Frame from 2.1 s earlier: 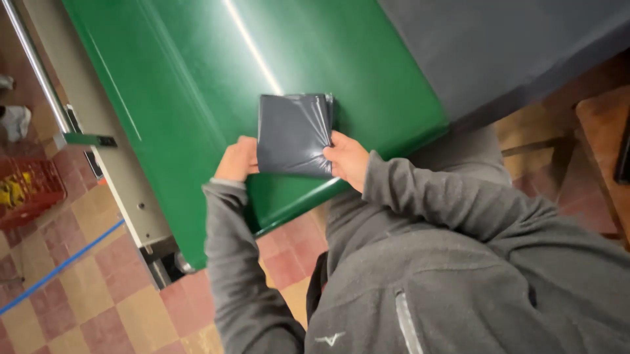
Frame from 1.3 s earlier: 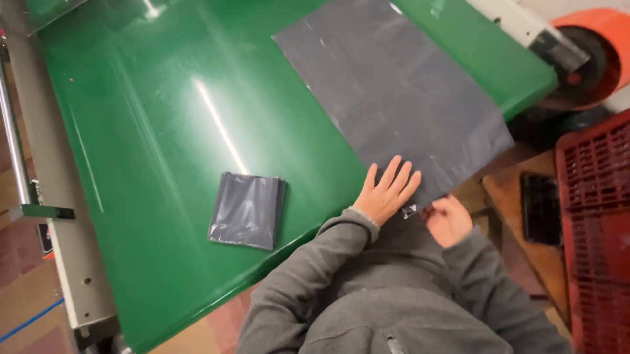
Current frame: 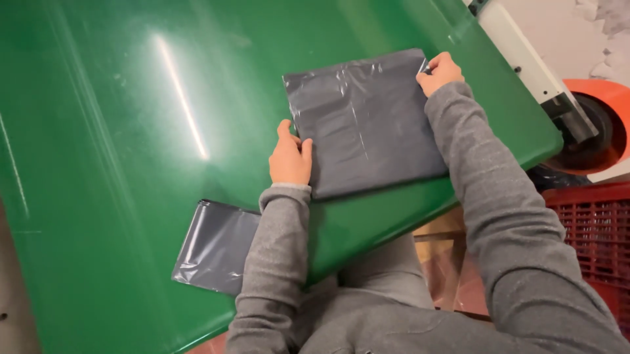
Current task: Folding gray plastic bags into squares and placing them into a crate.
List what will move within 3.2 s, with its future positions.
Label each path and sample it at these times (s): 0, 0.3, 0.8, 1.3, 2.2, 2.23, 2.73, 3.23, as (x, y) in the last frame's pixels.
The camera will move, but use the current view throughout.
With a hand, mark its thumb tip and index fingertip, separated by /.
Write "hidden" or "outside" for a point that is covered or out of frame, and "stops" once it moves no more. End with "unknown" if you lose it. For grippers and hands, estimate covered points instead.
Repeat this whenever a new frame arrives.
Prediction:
gray plastic bag: (364, 124) (367, 131) (367, 181) (373, 194) (382, 213) (383, 212) (386, 259) (160, 306)
left hand: (308, 143)/(286, 123) (331, 150)/(316, 122) (259, 159)/(309, 149) (336, 215)/(321, 192) (360, 193)/(347, 189) (361, 190)/(347, 186) (374, 234)/(358, 228) (143, 271)/(123, 268)
right hand: (418, 77)/(432, 66) (397, 78)/(403, 51) (421, 154)/(421, 149) (428, 196)/(418, 189) (406, 211)/(397, 202) (408, 209)/(401, 202) (411, 218)/(423, 195) (213, 283)/(217, 262)

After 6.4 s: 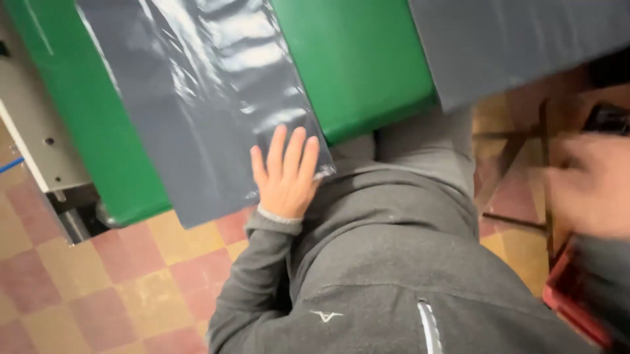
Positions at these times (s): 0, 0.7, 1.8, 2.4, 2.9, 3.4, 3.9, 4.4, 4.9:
gray plastic bag: (207, 88) (246, 85) (262, 61) (247, 72) (253, 74) (300, 109) (291, 92) (301, 63) (301, 63)
gray plastic bag: (512, 41) (512, 41) (512, 41) (512, 41) (512, 41) (512, 41) (512, 41) outside outside
left hand: (321, 172)/(314, 142) (172, 210)/(172, 189) outside (102, 27)/(178, 33) (215, 120)/(211, 106) (273, 71)/(289, 101) (287, 74)/(271, 85) (516, 66)/(540, 42) outside
right hand: (469, 169)/(481, 136) (340, 144)/(321, 132) outside (313, 56)/(303, 46) (311, 85)/(307, 71) (319, 149)/(310, 140) (387, 118)/(367, 119) (522, 99)/(519, 86) outside

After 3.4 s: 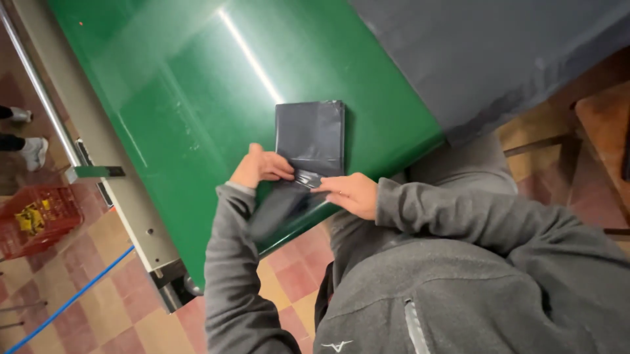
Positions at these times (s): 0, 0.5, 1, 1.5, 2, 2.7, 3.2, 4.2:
gray plastic bag: (307, 157) (296, 144) (295, 116) stops
gray plastic bag: (487, 54) (487, 54) outside outside outside outside outside outside
left hand: (262, 151)/(286, 166) (278, 142)/(270, 156) (481, 42)/(492, 10) outside outside outside outside outside
right hand: (327, 197)/(317, 192) (378, 143)/(362, 149) (513, 58)/(505, 46) outside outside outside outside outside

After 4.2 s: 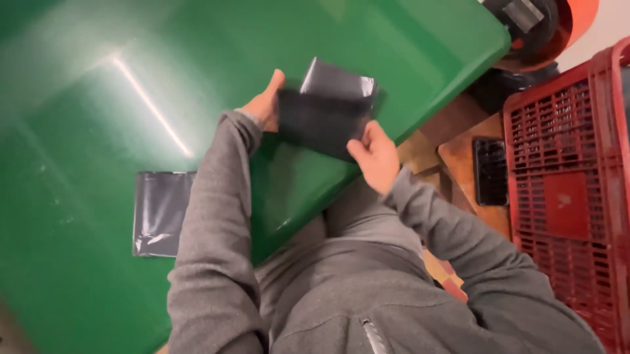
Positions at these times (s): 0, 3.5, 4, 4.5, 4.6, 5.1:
gray plastic bag: hidden hidden hidden (107, 312) (107, 312) (113, 277)
right hand: (353, 143)/(364, 144) (617, 321)/(598, 323) unknown

